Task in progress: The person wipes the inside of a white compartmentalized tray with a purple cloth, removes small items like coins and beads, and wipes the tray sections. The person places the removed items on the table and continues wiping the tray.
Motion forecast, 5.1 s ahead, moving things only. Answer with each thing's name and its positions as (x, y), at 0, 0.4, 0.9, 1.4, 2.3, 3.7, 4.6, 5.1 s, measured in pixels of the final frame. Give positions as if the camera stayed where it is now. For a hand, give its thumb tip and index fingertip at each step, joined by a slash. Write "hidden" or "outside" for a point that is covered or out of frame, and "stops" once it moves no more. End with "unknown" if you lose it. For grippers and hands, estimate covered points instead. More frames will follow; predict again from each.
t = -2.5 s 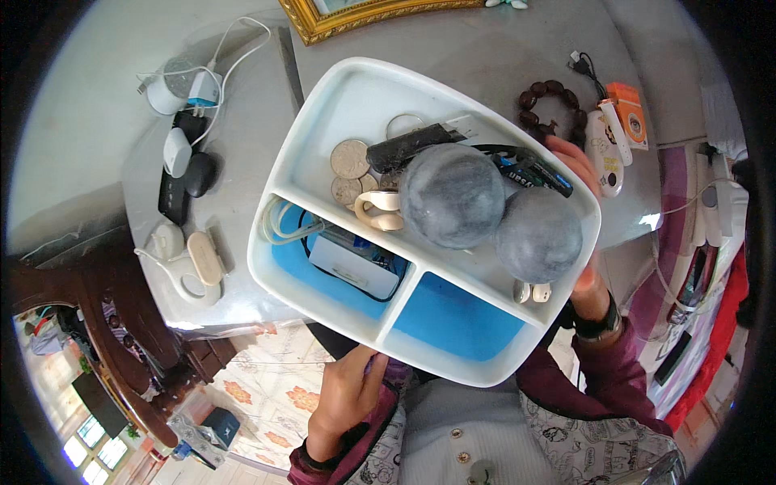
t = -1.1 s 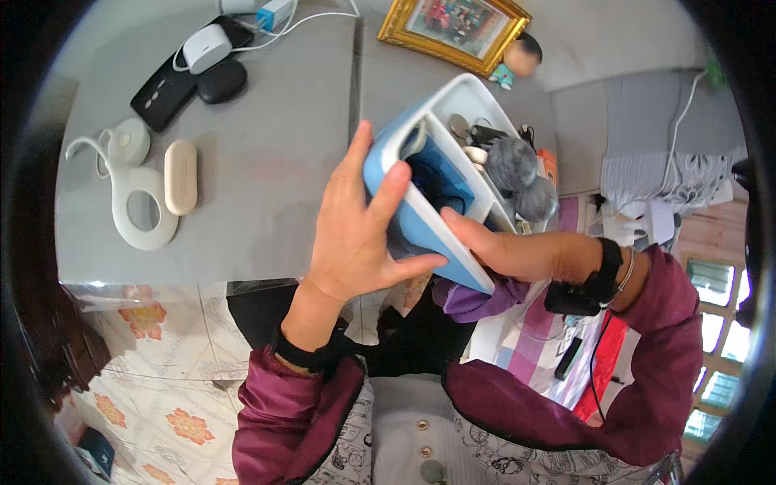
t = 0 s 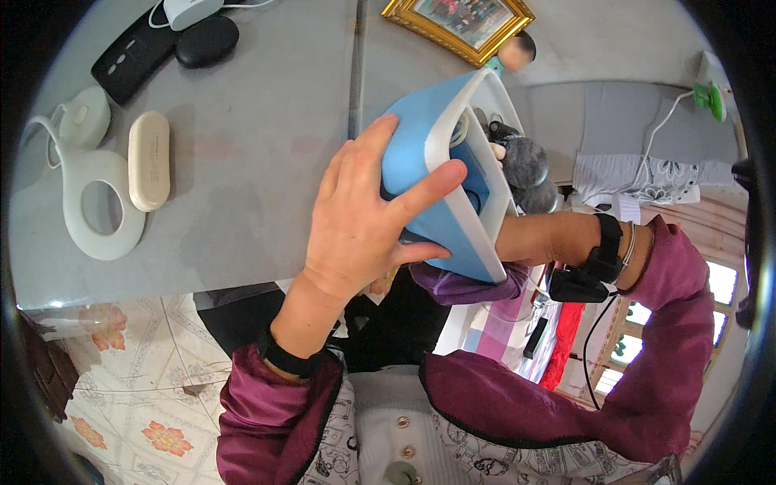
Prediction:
white and blue compartment tray: (455, 176) (457, 177) (454, 174) (457, 171) (494, 176) (513, 178) stops
purple cloth: (467, 285) (465, 287) (471, 287) (478, 283) (476, 299) (411, 339) (366, 324) (387, 316)
left hand: (429, 247)/(468, 170) (431, 250)/(470, 171) (435, 251)/(461, 173) (429, 244)/(448, 155) (349, 248)/(228, 200) (402, 364)/(384, 335) (343, 318)/(351, 291) (377, 343)/(369, 297)
right hand: (451, 253)/(431, 247) (434, 229)/(418, 231) (434, 247)/(419, 249) (471, 256)/(440, 238) (476, 295)/(463, 284) (515, 305)/(527, 288) (465, 289)/(531, 235) (481, 238)/(522, 189)

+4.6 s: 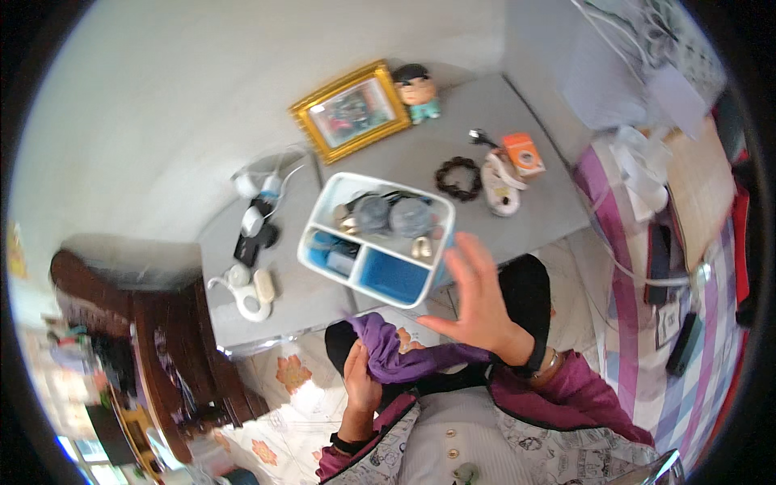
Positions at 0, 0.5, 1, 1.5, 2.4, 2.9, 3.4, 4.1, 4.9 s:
purple cloth: (394, 352) (385, 342) (398, 343) (418, 329) (353, 299) stops
white oval device: (500, 188) (500, 188) (501, 184) (470, 206) (394, 261) stops
pink and white strap: (506, 170) (506, 170) (506, 170) (506, 170) (506, 170) (498, 168) (491, 167) (377, 269) (394, 249)
left hand: (367, 345)/(380, 329) (366, 356)/(377, 331) (380, 350)/(386, 331) (424, 347)/(428, 341) (314, 276)/(309, 268) stops
right hand: (424, 316)/(441, 254) (449, 269)/(464, 205) (492, 202)/(520, 180) (444, 374)/(421, 324) (393, 283)/(384, 249) (480, 185)/(488, 174) (487, 175)/(498, 166) (402, 280)/(395, 266) (464, 196)/(463, 174)

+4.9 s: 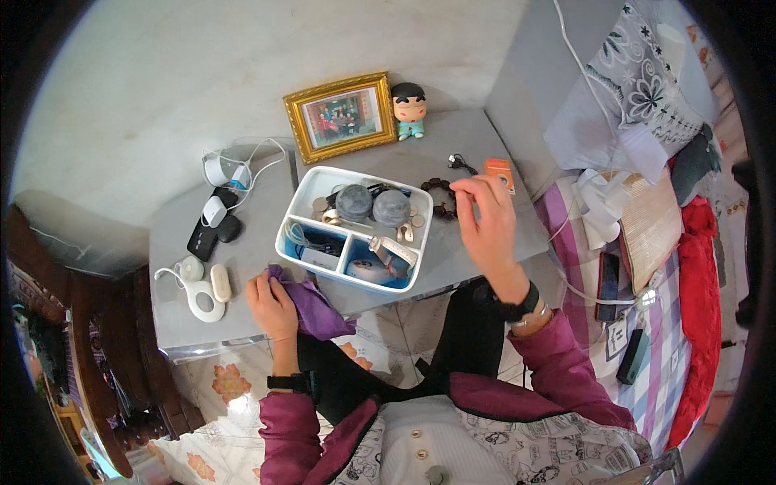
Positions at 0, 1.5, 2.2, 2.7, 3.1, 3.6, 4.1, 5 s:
purple cloth: (315, 308) (313, 310) (315, 305) (317, 304) (303, 312) (267, 329) (341, 369) (288, 309)
short black cable: (461, 164) (461, 164) (438, 217) (377, 256) stops
cream oblong case: (221, 283) (221, 283) (221, 283) (221, 283) (221, 283) (228, 287) (389, 322) (334, 254)
left hand: (273, 280)/(268, 271) (273, 282)/(268, 273) (281, 279)/(275, 271) (281, 278)/(277, 271) (256, 284)/(251, 284) (231, 298)/(237, 295) (333, 355)/(333, 325) (253, 276)/(256, 288)
right hand: (448, 211)/(452, 190) (436, 216)/(437, 204) (424, 231)/(432, 205) (389, 295)/(397, 277) (426, 278)/(426, 265) (449, 324)/(445, 312) (393, 350)/(389, 323) (356, 276)/(349, 229)

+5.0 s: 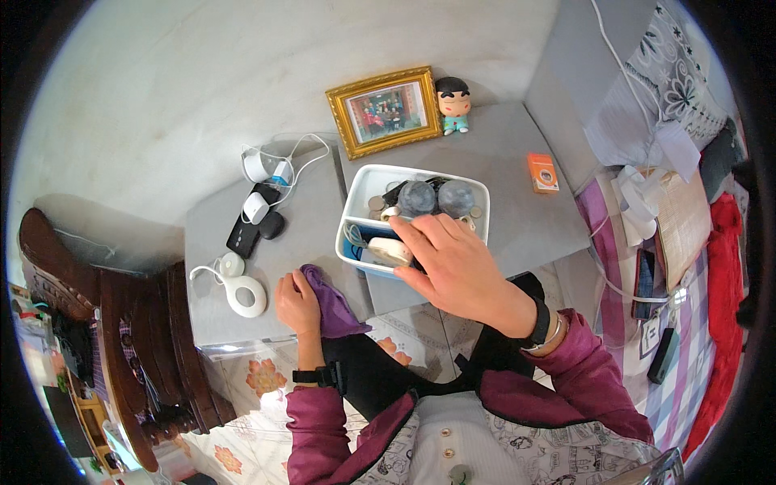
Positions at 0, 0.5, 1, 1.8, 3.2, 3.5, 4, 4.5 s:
white and blue compartment tray: (412, 221) (415, 225) (464, 232) (464, 232) (464, 232) (462, 233) (428, 255) (429, 255)
cream oblong case: (390, 251) (424, 295) stops
gray stone ball: (416, 200) (416, 200) (416, 200) (450, 217) hidden hidden (501, 194) (501, 194)
gray stone ball: (456, 199) (456, 199) (456, 199) (457, 186) hidden hidden (522, 226) hidden
black hair clip: hidden hidden hidden hidden (433, 207) (433, 207) (433, 207) (410, 214)
right hand: (412, 273)/(406, 226) (436, 290)/(426, 276) (527, 224)/(539, 186) (451, 241)/(433, 203) (514, 177)/(511, 167) (532, 184)/(514, 169) (504, 231)/(502, 209) (431, 221)/(418, 210)

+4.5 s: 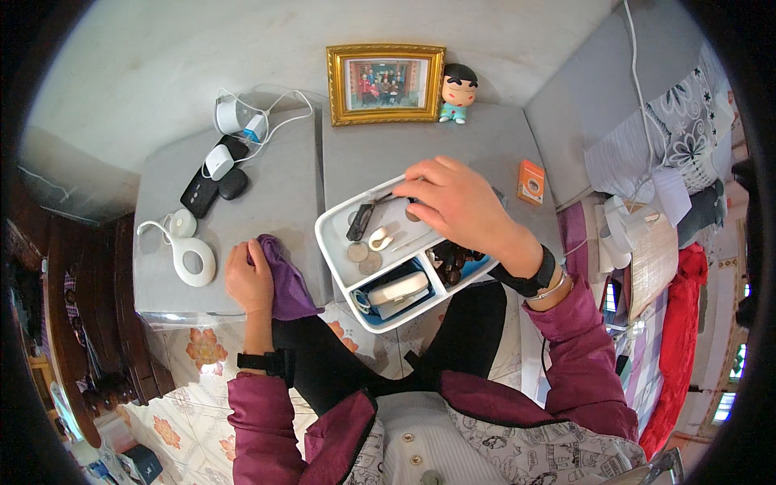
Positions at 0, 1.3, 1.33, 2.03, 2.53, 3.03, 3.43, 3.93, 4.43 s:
black hair clip: (388, 196) (503, 183) stops
cream clip earbud: (466, 212) (466, 212) (466, 212) (466, 212) (462, 210) (450, 193) (433, 184) (440, 192) (424, 203)
black and blue battery: (427, 185) (427, 185) (427, 185) (427, 185) (427, 185) (427, 185) (427, 185) (427, 193) (410, 198)
right hand: (416, 209)/(405, 194) (472, 251)/(485, 216) (472, 253)/(484, 216) (507, 238)/(509, 226) (467, 211)/(466, 197) (460, 199)/(463, 183) (442, 189)/(435, 176) (448, 193)/(440, 181) (435, 206)/(425, 193)

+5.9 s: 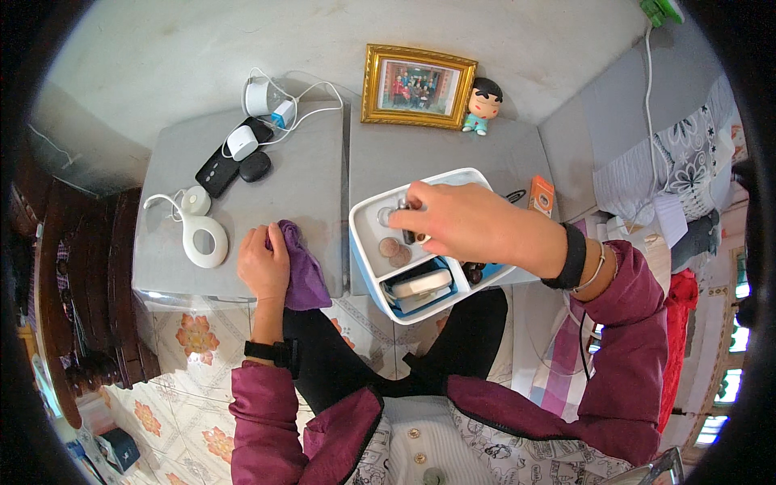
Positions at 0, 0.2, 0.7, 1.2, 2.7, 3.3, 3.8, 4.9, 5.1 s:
black USB stick: (409, 228) (420, 232) (439, 193) (435, 193) (225, 216) stops
black and blue battery: (447, 221) (447, 221) (447, 221) hidden (459, 204) (445, 243) (434, 295) hidden hidden
right hand: (428, 245)/(405, 230) (436, 241)/(418, 229) (444, 204)/(432, 195) (432, 204)/(427, 190) (460, 218)/(473, 209) (456, 243)/(442, 240) (445, 299)/(435, 288) (490, 200)/(487, 188) (483, 208)/(479, 192)

